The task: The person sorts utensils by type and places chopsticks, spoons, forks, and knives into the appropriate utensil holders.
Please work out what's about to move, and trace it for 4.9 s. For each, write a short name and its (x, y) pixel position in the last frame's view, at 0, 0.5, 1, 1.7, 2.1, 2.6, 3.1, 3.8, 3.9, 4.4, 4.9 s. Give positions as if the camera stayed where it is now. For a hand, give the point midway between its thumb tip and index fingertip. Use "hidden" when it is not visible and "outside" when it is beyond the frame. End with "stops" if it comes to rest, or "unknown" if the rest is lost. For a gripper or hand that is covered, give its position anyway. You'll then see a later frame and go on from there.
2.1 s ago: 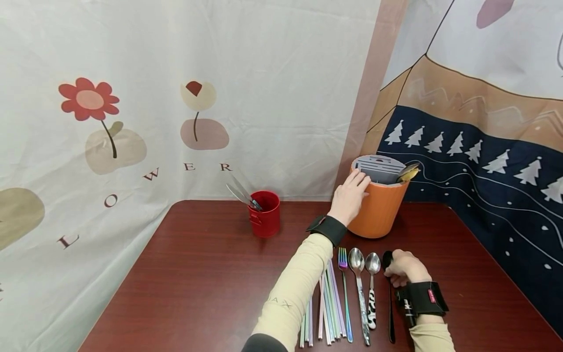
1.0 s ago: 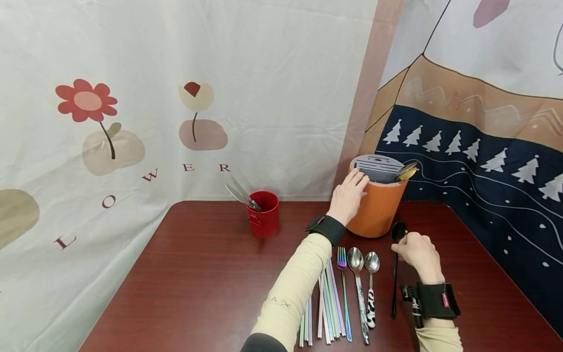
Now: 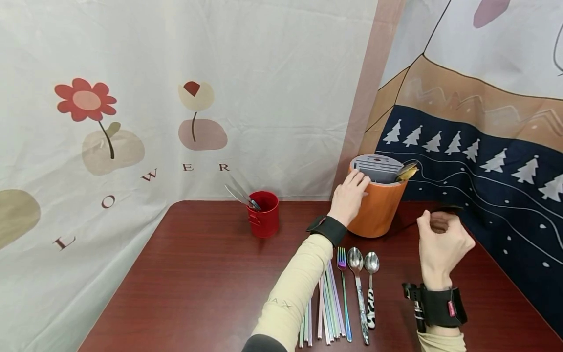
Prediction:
black spoon: (420, 222) (439, 207) (440, 191) (405, 176) (396, 176) hidden hidden hidden hidden hidden hidden
right hand: (435, 214) (451, 208) (451, 183) (414, 176) (408, 176) (406, 200) (408, 213) (383, 260) (381, 264) (374, 278) (373, 280)

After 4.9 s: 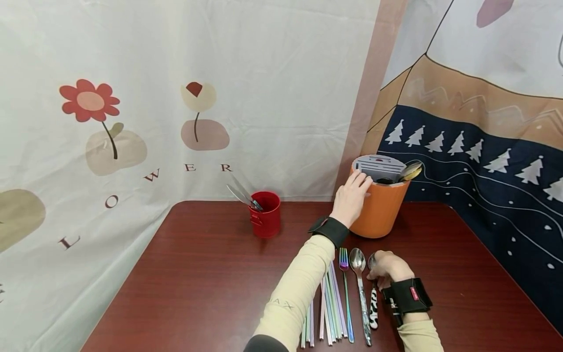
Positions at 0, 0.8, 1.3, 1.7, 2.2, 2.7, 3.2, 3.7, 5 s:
spoon with cow-print handle: (374, 290) (380, 286) (381, 273) (383, 257) (388, 237) (403, 221) (418, 214) (425, 211) (420, 190)
right hand: (375, 281) (378, 274) (381, 265) (386, 250) (396, 229) (413, 218) (428, 212) (435, 210) (428, 187)

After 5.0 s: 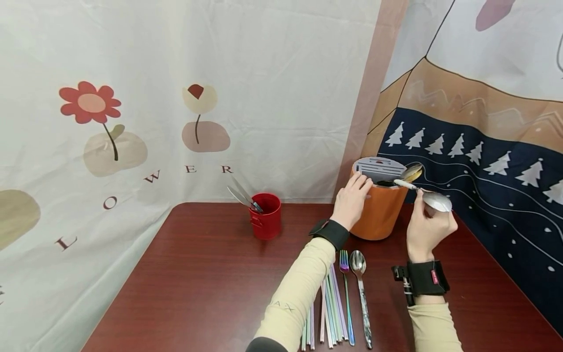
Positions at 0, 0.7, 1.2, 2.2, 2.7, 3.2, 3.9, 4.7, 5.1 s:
spoon with cow-print handle: (420, 192) (406, 183) hidden hidden hidden hidden hidden hidden hidden
large spoon with marbled handle: (362, 296) (362, 296) (362, 296) (362, 296) (362, 296) (362, 296) (364, 297) (368, 293) (374, 282)
right hand: (428, 188) (410, 179) (409, 185) (392, 222) (373, 258) (363, 283) (360, 286) (366, 280) (374, 271)

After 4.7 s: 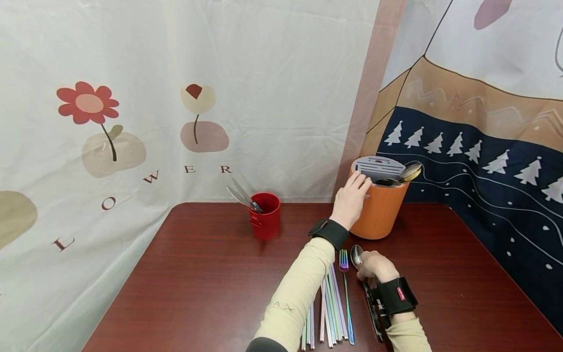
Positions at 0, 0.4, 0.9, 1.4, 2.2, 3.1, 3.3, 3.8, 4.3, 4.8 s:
large spoon with marbled handle: (368, 292) (373, 281) (378, 264) (380, 249) (390, 229) (423, 209) (428, 211) (426, 207) (418, 196) (412, 178)
right hand: (365, 279) (373, 270) (380, 258) (385, 242) (396, 222) (428, 208) (434, 207) (434, 206) (425, 193) (416, 178)

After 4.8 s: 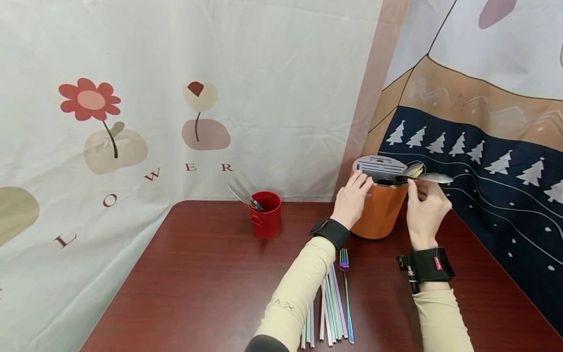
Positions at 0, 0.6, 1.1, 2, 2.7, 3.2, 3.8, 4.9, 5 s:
large spoon with marbled handle: (413, 178) (397, 175) stops
iridescent fork: (347, 294) (347, 294) (347, 294) (347, 294) (347, 294) (349, 295) (357, 293) (396, 230) (401, 224)
right hand: (418, 178) (415, 178) (405, 198) (373, 242) (351, 279) (352, 279) (355, 279) (404, 226) (410, 223)

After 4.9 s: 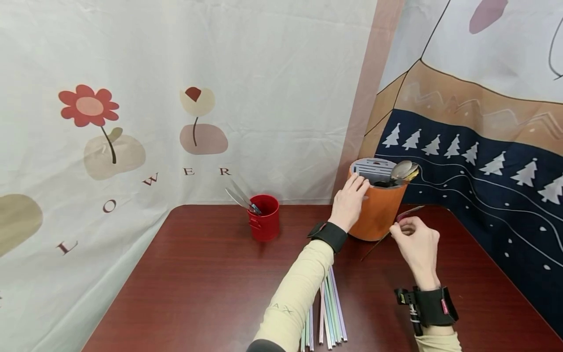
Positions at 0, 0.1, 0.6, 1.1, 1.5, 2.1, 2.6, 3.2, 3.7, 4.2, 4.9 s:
iridescent fork: (392, 231) (397, 225) (417, 219) (431, 217) (431, 210) (409, 186) (400, 182) hidden hidden hidden hidden
left hand: (370, 189) (370, 189) (372, 188) (372, 188) (372, 189) (371, 189) (371, 189) (370, 189) (365, 190) (311, 245) (305, 280)
right hand: (401, 227) (406, 224) (430, 217) (439, 216) (441, 213) (422, 184) (406, 180) (398, 187) stops

